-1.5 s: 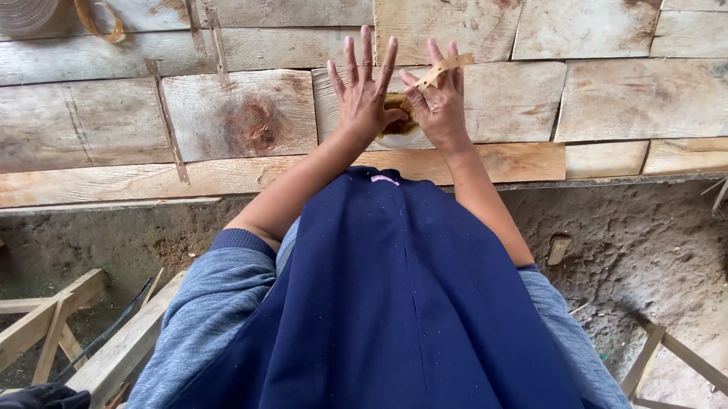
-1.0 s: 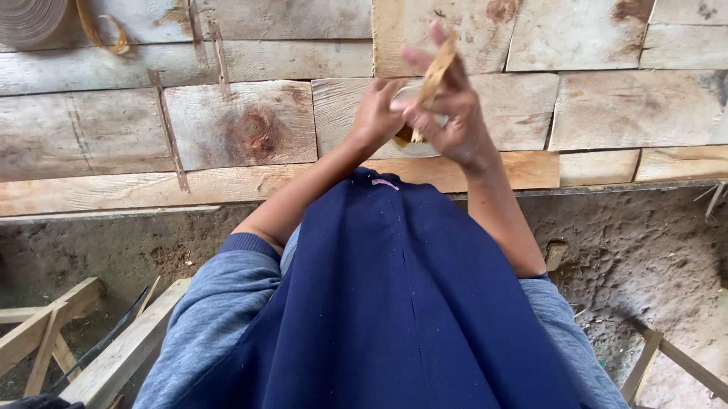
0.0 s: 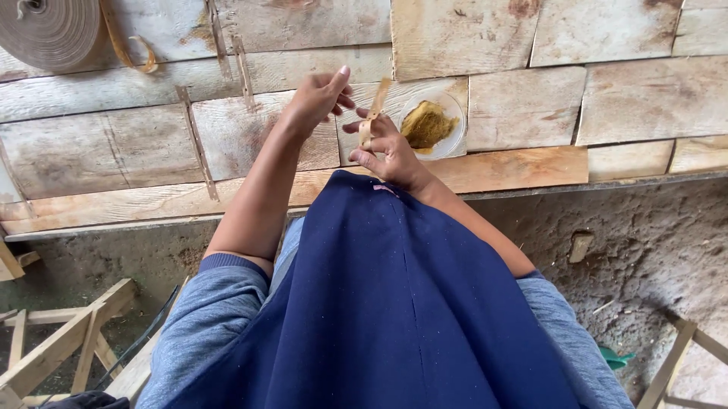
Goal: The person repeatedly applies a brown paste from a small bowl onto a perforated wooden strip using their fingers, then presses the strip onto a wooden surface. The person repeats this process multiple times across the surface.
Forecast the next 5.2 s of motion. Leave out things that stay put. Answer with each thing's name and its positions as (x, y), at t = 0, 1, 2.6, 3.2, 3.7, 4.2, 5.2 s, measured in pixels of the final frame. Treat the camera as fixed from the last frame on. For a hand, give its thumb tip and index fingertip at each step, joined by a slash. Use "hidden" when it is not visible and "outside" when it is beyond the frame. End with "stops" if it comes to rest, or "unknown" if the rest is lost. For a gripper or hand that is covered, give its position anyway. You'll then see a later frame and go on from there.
perforated brown tape strip: (372, 111) (399, 67) outside (392, 8) (392, 1) outside (392, 9)
left hand: (349, 67)/(350, 93) (395, 8)/(398, 3) unknown
right hand: (350, 156)/(353, 158) (387, 118)/(383, 99) (391, 59)/(380, 63) (395, 62)/(382, 74) (393, 61)/(380, 73) (394, 60)/(379, 73) (392, 64)/(379, 79)

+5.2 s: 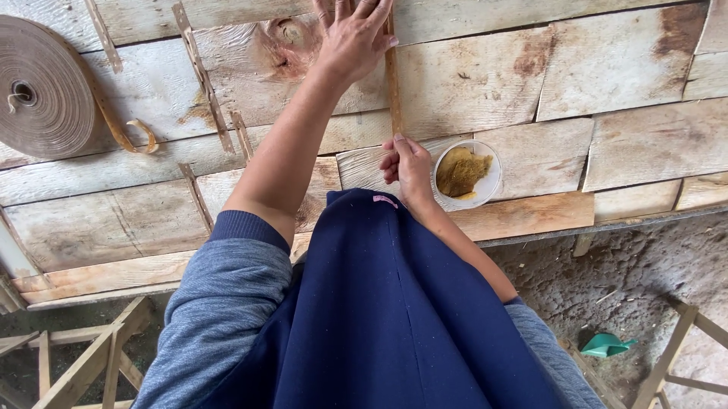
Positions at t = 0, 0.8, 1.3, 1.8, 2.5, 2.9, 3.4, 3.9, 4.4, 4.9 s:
left hand: (395, 40)/outside (396, 80)/(398, 38) (401, 101)/(396, 40) (402, 112)/(396, 41) (404, 104)/(397, 35) (401, 108)/(397, 33) (397, 107)/(398, 33) (397, 104)/(399, 29) (400, 105)/(387, 24) (406, 99)/(396, 28)
right hand: (397, 136)/(384, 148) (400, 139)/(386, 151) (396, 142)/(389, 162) (394, 142)/(388, 164) (388, 123)/(389, 128) (391, 16)/outside outside outside (377, 12)/outside (398, 81)/(418, 8)

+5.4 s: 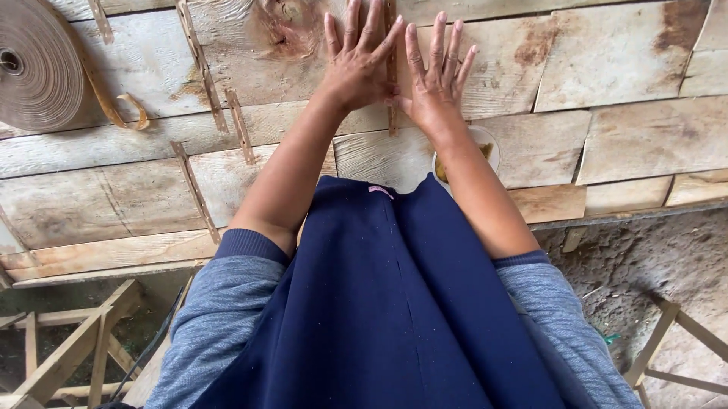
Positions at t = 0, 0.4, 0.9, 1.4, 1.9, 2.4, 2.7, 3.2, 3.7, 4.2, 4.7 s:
small plastic bowl with brown contents: (474, 155) (474, 155) (474, 155) (458, 155) (499, 97) stops
left hand: (402, 94)/(402, 17) (389, 92)/(400, 49) (396, 97)/(400, 57) (390, 100)/(399, 63) (383, 136)/(380, 106) (377, 142)/(387, 111) (387, 144)/(394, 117) stops
right hand: (389, 100)/(412, 28) (410, 100)/(417, 34) (394, 121)/(401, 52) (475, 124)/(469, 121) (436, 130)/(426, 123) (405, 149)/(393, 143) (409, 126)/(407, 111) (386, 77)/(399, 65) outside outside (378, 29)/outside

